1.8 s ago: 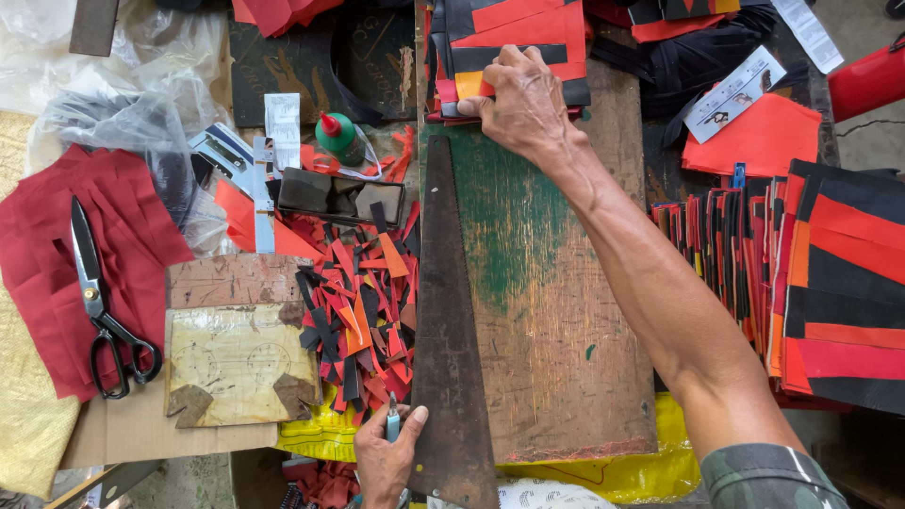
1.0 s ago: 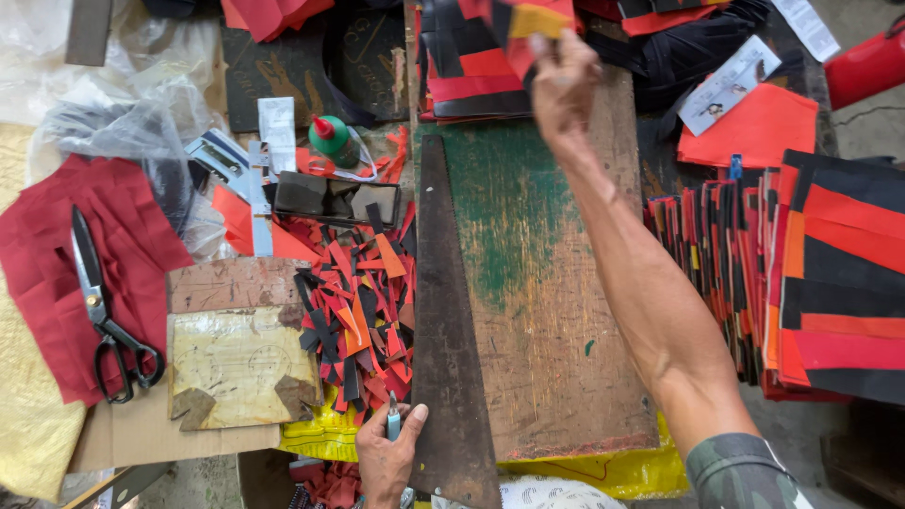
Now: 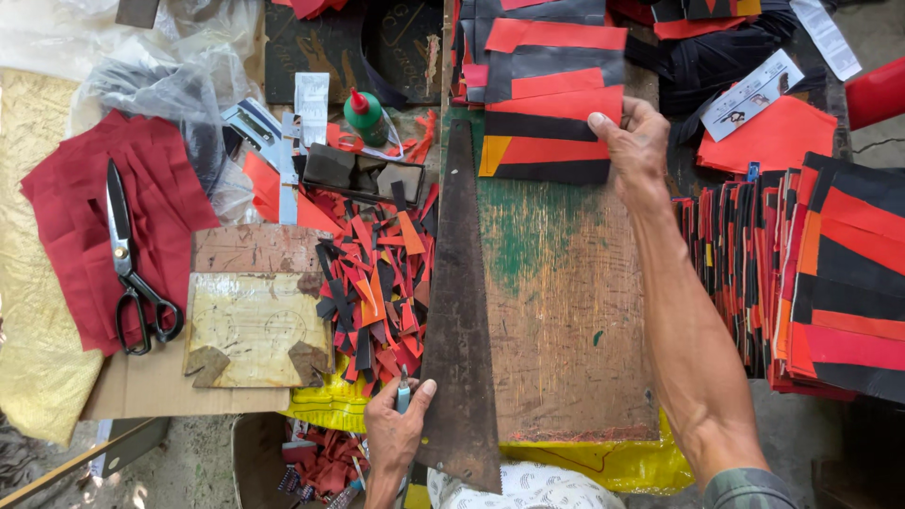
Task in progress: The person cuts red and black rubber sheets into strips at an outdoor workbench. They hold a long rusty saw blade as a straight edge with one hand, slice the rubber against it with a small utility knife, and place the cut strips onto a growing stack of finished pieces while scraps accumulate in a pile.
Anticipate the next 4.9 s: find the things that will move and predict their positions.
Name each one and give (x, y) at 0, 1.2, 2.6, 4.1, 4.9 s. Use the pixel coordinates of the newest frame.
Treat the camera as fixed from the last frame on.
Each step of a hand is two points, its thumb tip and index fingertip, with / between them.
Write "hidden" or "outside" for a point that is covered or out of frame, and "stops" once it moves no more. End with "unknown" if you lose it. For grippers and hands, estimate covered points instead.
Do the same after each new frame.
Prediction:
red and black patchwork rubber sheet: (552, 100) (510, 259) (505, 267) (517, 260) (514, 262)
long rusty saw blade: (461, 314) (358, 319) (421, 325) (471, 325) (470, 326)
small light-blue utility knife: (403, 394) (313, 443) (370, 436) (427, 449) (426, 448)
left hand: (430, 382)/(420, 393) (344, 420)/(342, 411) (398, 416)/(394, 412) (449, 433)/(444, 470) (449, 432)/(443, 470)
right hand: (584, 104)/(603, 81) (559, 290)/(563, 261) (579, 281)/(589, 254) (450, 261)/(449, 217) (456, 263)/(448, 214)

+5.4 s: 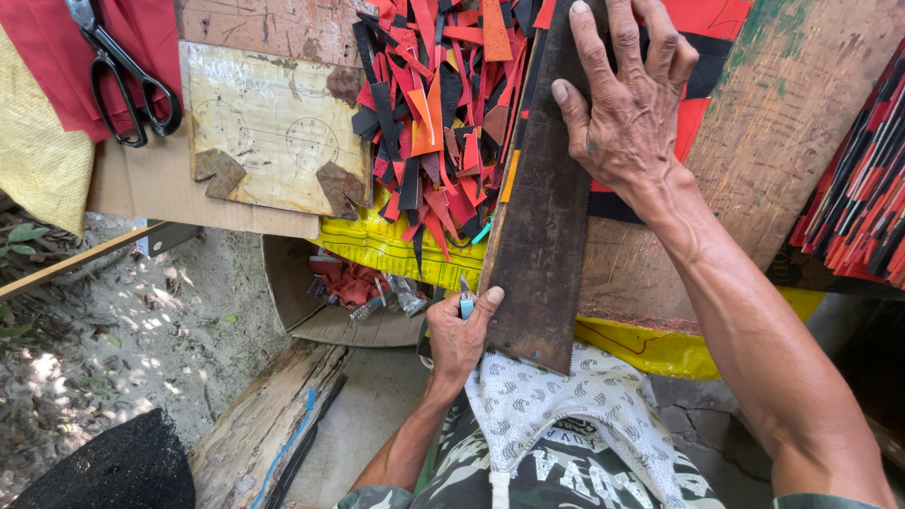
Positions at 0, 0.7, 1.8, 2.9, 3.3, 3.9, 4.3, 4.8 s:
long rusty saw blade: (549, 180) (549, 179) (550, 177) (561, 193) (564, 194) (551, 179) stops
small light-blue utility knife: (467, 303) (469, 304) (467, 302) (478, 337) (478, 337) (467, 306) stops
left hand: (495, 293)/(482, 326) (496, 294)/(482, 329) (495, 291)/(488, 321) (513, 325)/(514, 331) (511, 326)/(514, 333) (492, 296)/(497, 307) (491, 293)/(486, 321) (489, 296)/(480, 326)
right hand: (557, 84)/outside (556, 84)/outside (548, 70)/outside (562, 92)/(577, 9) (553, 91)/(575, 1) (538, 83)/outside (536, 82)/outside (534, 175)/outside

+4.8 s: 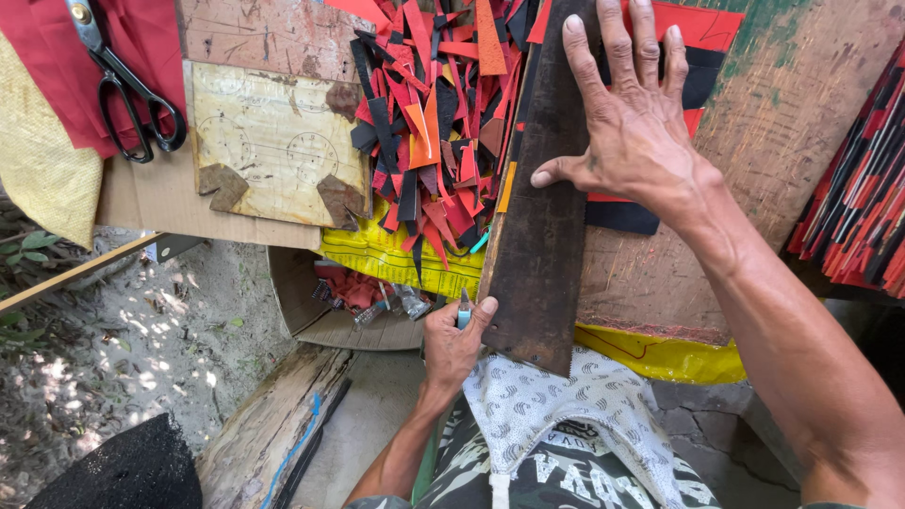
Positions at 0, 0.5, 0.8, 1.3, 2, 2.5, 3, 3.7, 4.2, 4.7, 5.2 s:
long rusty saw blade: (547, 187) (550, 159) (555, 152) (550, 172) (549, 172) (549, 165) (550, 164) (552, 159) (553, 160) (553, 162) (550, 168)
small light-blue utility knife: (464, 314) (473, 171) (517, 65) (449, 322) (462, 320) (462, 319) (448, 316) (543, 33) (546, 16) (549, 20) (537, 89)
left hand: (489, 303)/(480, 332) (480, 183)/(474, 143) (525, 73)/(521, 36) (482, 306)/(470, 307) (492, 306)/(488, 318) (492, 304)/(489, 318) (477, 303)/(473, 316) (550, 29)/(554, 13) (555, 12)/(561, 30) (556, 12)/(547, 37) (538, 84)/(534, 100)
right hand: (530, 186)/(569, 11) (525, 188)/(569, 19) (515, 173)/(574, 8) (518, 178)/(574, 19) (516, 177)/(573, 16) (516, 177)/(572, 20) (522, 174)/(572, 23) (542, 190)/(568, 36) (542, 189)/(569, 35) (542, 182)/(566, 32) (553, 182)/(565, 33)

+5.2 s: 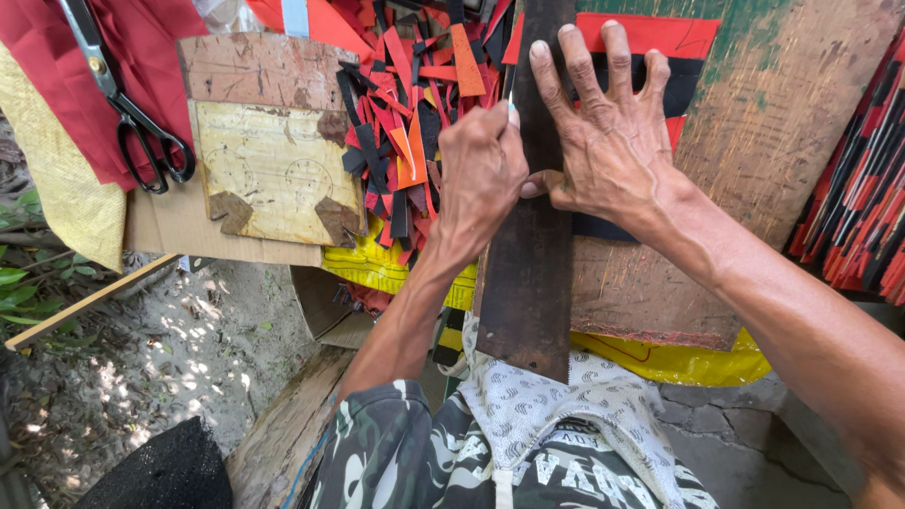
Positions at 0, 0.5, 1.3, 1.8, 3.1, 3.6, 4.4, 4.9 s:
small light-blue utility knife: (512, 109) (502, 157) (489, 252) (485, 261) (516, 51) (503, 145) (496, 198) (493, 221)
left hand: (512, 104)/(511, 119) (504, 165)/(503, 177) (489, 264)/(489, 247) (486, 267)/(488, 255) (519, 39)/(516, 71) (504, 146)/(504, 154) (496, 202)/(496, 201) (494, 229)/(496, 215)
right hand: (540, 193)/(539, 51) (533, 207)/(541, 46) (518, 211)/(543, 46) (519, 214)/(542, 46) (529, 193)/(536, 49) (531, 192)/(538, 45) (521, 205)/(547, 37) (516, 216)/(536, 53)

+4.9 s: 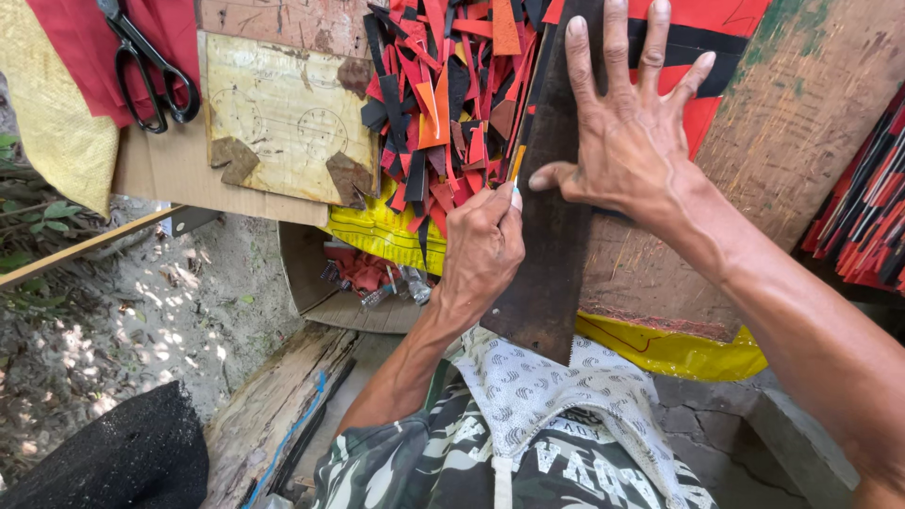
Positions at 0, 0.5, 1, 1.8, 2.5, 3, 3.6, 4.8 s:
small light-blue utility knife: (515, 191) (510, 213) (506, 230) (557, 15) (562, 6) (545, 72) (523, 152) (503, 233)
left hand: (515, 199)/(518, 185) (507, 224)/(511, 207) (504, 240)/(507, 218) (564, 18)/outside (564, 1)/(556, 34) (546, 72)/(540, 93) (525, 159)/(527, 158) (503, 239)/(506, 226)
right hand: (536, 190)/(578, 16) (526, 196)/(584, 22) (526, 193)/(584, 20) (556, 185)/(581, 19) (553, 184)/(580, 19) (558, 184)/(580, 17) (556, 183)/(577, 17) (547, 201)/(541, 54)

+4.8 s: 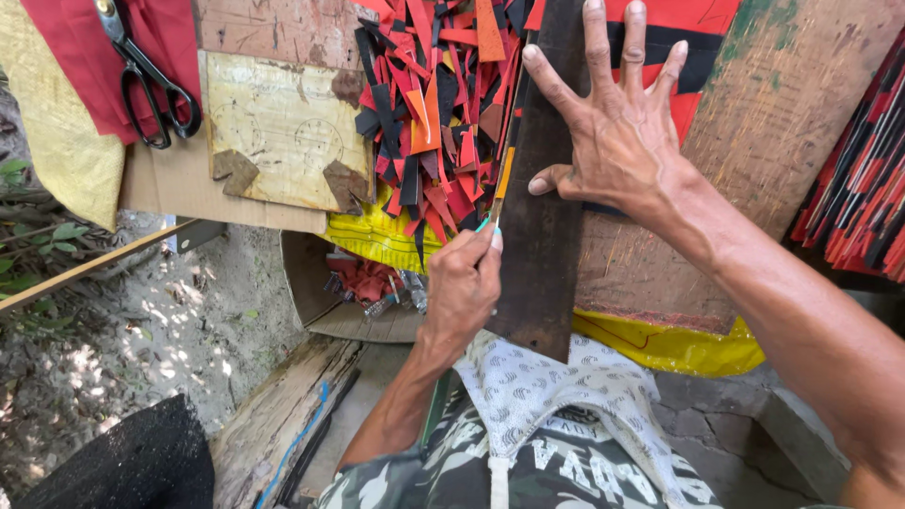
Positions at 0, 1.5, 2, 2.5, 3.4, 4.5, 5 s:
small light-blue utility knife: (496, 232) (515, 149) (514, 145) (515, 145) (498, 225) (486, 119) (434, 275)
left hand: (497, 237)/(499, 225) (519, 160)/(522, 140) (517, 154)/(524, 138) (518, 154)/(523, 157) (497, 237)/(501, 235) (504, 111)/(478, 70) (469, 261)/(457, 270)
right hand: (539, 200)/(526, 59) (544, 190)/(548, 55) (537, 187)/(550, 62) (537, 190)/(552, 60) (536, 188)/(550, 58) (554, 156)/(608, 48) (681, 137)/(716, 82)

